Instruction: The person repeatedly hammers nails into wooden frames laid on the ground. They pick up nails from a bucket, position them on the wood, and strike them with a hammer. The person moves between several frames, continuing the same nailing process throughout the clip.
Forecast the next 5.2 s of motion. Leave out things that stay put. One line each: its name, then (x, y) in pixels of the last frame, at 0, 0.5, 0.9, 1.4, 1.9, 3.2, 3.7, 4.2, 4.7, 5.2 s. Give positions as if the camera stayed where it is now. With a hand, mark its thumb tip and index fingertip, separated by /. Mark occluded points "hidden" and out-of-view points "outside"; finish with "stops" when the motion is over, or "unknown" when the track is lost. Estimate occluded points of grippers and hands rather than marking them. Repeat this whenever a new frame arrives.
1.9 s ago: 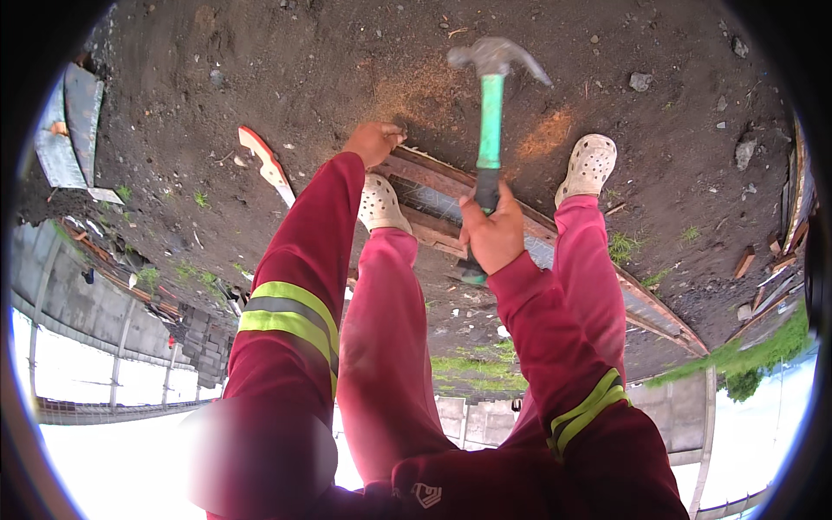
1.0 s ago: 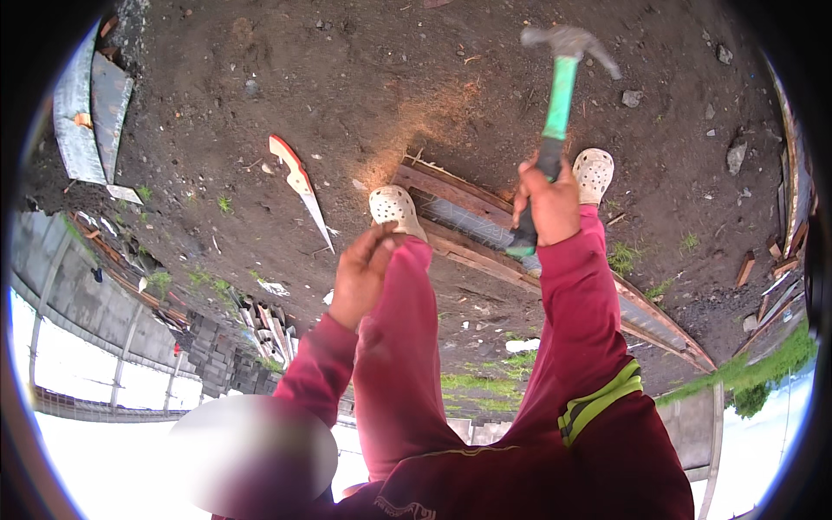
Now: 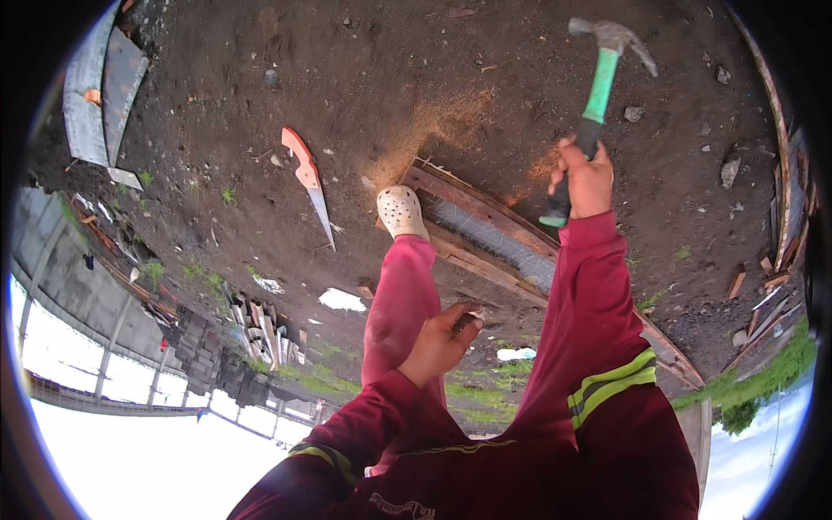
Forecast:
green-handled claw hammer: (594, 110) (586, 125) (461, 202) (467, 189) (467, 186) (766, 110) (566, 111) (227, 257) (437, 326) (503, 375)
left hand: (478, 323)/(475, 308) (472, 326)/(469, 311) (474, 319)/(470, 305) (455, 327)/(453, 314) (459, 321)/(456, 312) (358, 424)/(365, 402) (640, 414)/(656, 397) unknown
right hand: (562, 144)/(569, 145) (558, 162)/(563, 164) (450, 229)/(456, 226) (457, 205)/(463, 200) (452, 205)/(460, 200) unknown

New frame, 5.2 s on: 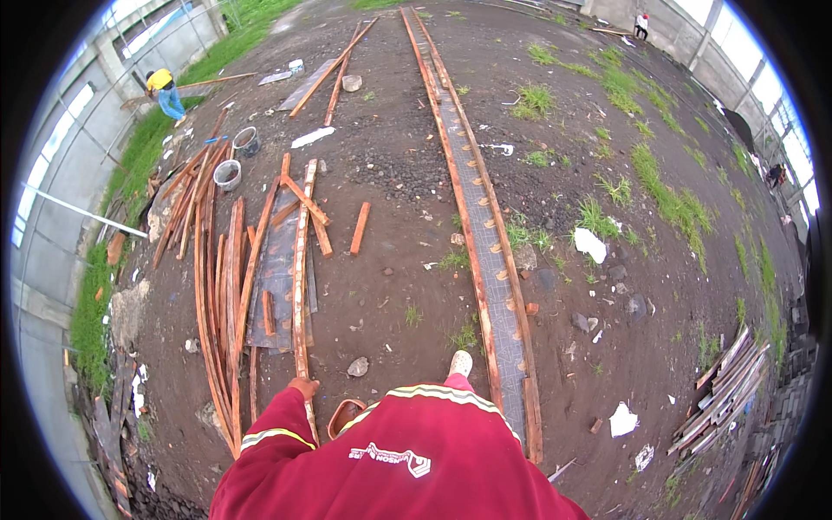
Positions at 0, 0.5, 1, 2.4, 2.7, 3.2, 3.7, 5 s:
green-handled claw hammer: (546, 405) (570, 326) hidden (468, 149) (449, 127) (423, 99) (391, 72) (401, 116)
long smooth orange timber: (333, 68) (333, 68) (333, 68) (333, 68) (333, 68) (333, 68) (333, 68) (343, 83)
left hand: (317, 382)/(312, 391) (346, 375)/(343, 381) (338, 351)/(332, 354) (321, 174)/(319, 184) (306, 149)/(304, 157) (311, 163)/(308, 166) (290, 131)/(285, 139) (327, 102)/(325, 107)
right hand: (505, 452)/(506, 459) (565, 346)/(568, 355) (530, 308)/(534, 315) (470, 158)/(477, 162) (459, 155)/(466, 158) (424, 104)/(429, 106) (394, 75)/(400, 74) (398, 110)/(405, 111)

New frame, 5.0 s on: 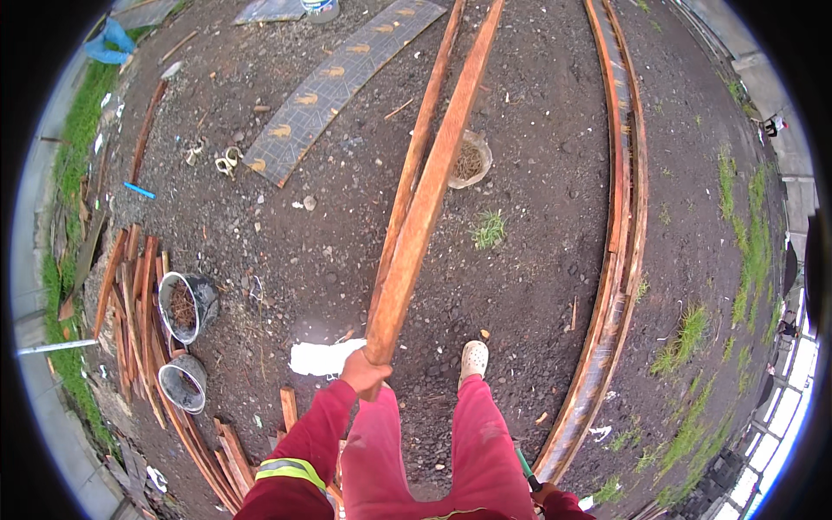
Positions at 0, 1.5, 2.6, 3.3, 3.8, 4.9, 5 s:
green-handled claw hammer: (525, 465) (563, 458) (554, 466) outside outside hidden hidden
long smooth orange timber: (439, 169) (513, 122) stops
long rough reddish-brown timber: (416, 149) (379, 254) (487, 118) (512, 112) (601, 119) (656, 314) (654, 321)
left hand: (388, 369)/(378, 356) (379, 320)/(358, 314) (499, 393)/(507, 400) (568, 408)/(539, 393) (651, 410)/(633, 398) (661, 454)/(651, 450) (661, 455)/(651, 451)
right hand: (525, 493)/(531, 496) (562, 489)/(567, 489) (546, 486)/(545, 493) outside outside outside outside

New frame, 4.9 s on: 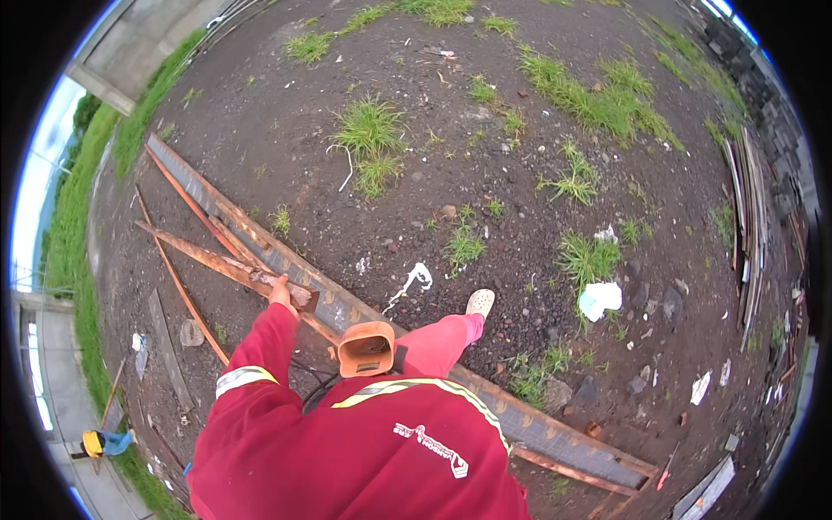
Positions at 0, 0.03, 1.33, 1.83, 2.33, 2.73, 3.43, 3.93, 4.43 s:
green-handled claw hammer: hidden hidden (492, 271) (521, 341) (528, 369) (513, 370) (477, 375) (495, 367) (567, 359)
long rough reddish-brown timber: (221, 264) (226, 261) (479, 352) (532, 381) (476, 395) (490, 424) (492, 419) (491, 406) (555, 394)
left hand: (283, 278)/(292, 285) (289, 274)/(299, 282) (672, 365)/(662, 378) (705, 368)/(702, 384) (583, 411)/(565, 431) (611, 411)/(602, 421) (679, 396)/(678, 412) (685, 391)/(682, 406) (703, 401)/(698, 417)
right hand: (492, 447)/(490, 453) (508, 437)/(507, 443) (499, 281)/(505, 279) (505, 355)/(504, 354) (518, 381)/(522, 384) (514, 385)/(515, 381) (463, 384)/(464, 392) (488, 380)/(495, 382) (553, 365)/(560, 371)

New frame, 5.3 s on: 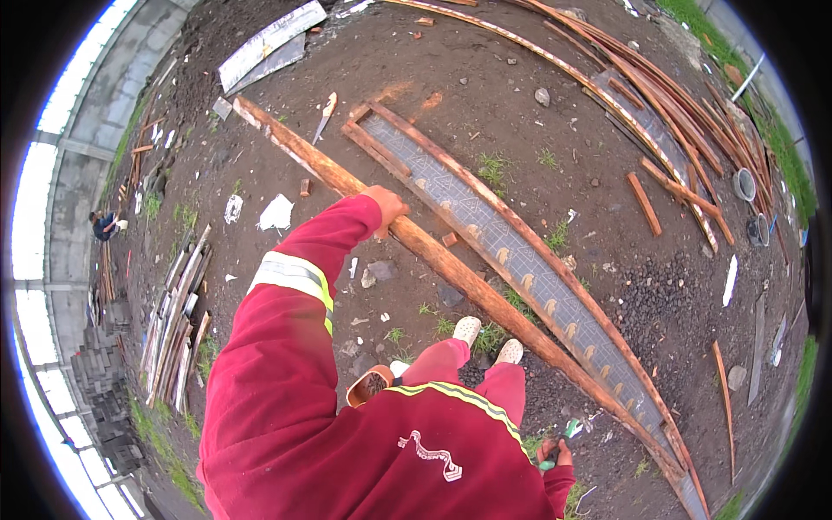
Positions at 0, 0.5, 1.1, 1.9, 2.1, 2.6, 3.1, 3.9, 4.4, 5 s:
green-handled claw hammer: (567, 434) (530, 419) (480, 396) (440, 338) (451, 306) (455, 233) (502, 147) (348, 46) outside (416, 11)
long rough reddish-brown timber: (449, 266) (453, 209) (451, 202) (495, 209) (495, 209) (495, 209) (495, 209) (495, 209) (495, 209) (469, 203)
left hand: (381, 231)/(396, 213) (424, 207)/(438, 196) (444, 201)/(451, 199) (347, 205)/(348, 193) (312, 199)/(314, 191) (341, 104)/(344, 102) (415, 32)/(415, 35) (543, 49)/(550, 59) (482, 60)/(485, 78) (392, 130)/(389, 138)
right hand: (564, 438)/(556, 442) (515, 421)/(512, 428) (461, 413)/(454, 426) (421, 350)/(422, 362) (429, 318)/(430, 331) (439, 247)/(438, 259) (475, 145)/(469, 159) (365, 37)/(366, 33) outside outside

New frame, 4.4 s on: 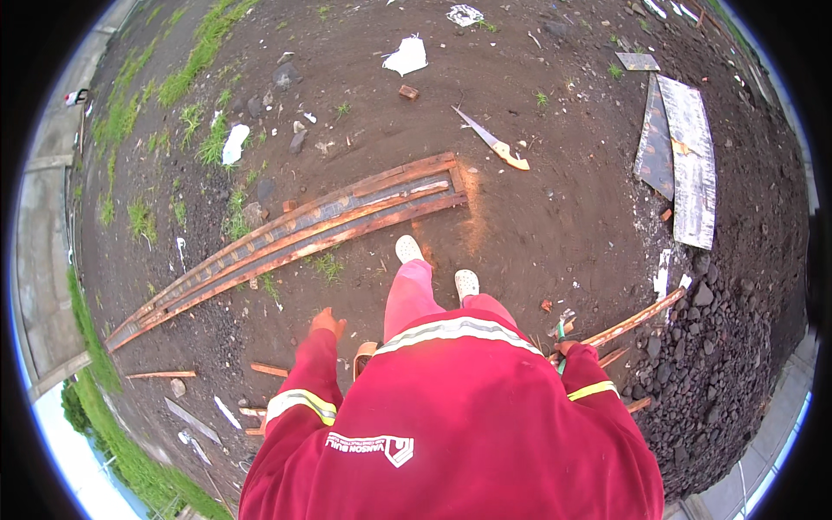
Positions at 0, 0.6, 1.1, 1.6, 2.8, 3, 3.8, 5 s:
green-handled claw hammer: (566, 335) (537, 326) (550, 310) (551, 304) (461, 209) (459, 200) (506, 239) hidden
long rough reddish-brown timber: (289, 242) (311, 249) (311, 257) (319, 252) (312, 242) stops
left hand: (344, 321)/(329, 308) (404, 201)/(403, 195) (411, 211)/(408, 197) (414, 208)/(411, 195) (420, 286)/(409, 274) (419, 287)/(408, 275) (406, 277)/(393, 271) (383, 350)/(372, 342)
right hand: (553, 344)/(553, 351) (536, 347)/(540, 352) (552, 325)/(553, 327) (554, 320)/(555, 322) (484, 205)/(480, 205) (484, 199)/(479, 199) (519, 259)/(528, 254) (571, 247)/(580, 247)

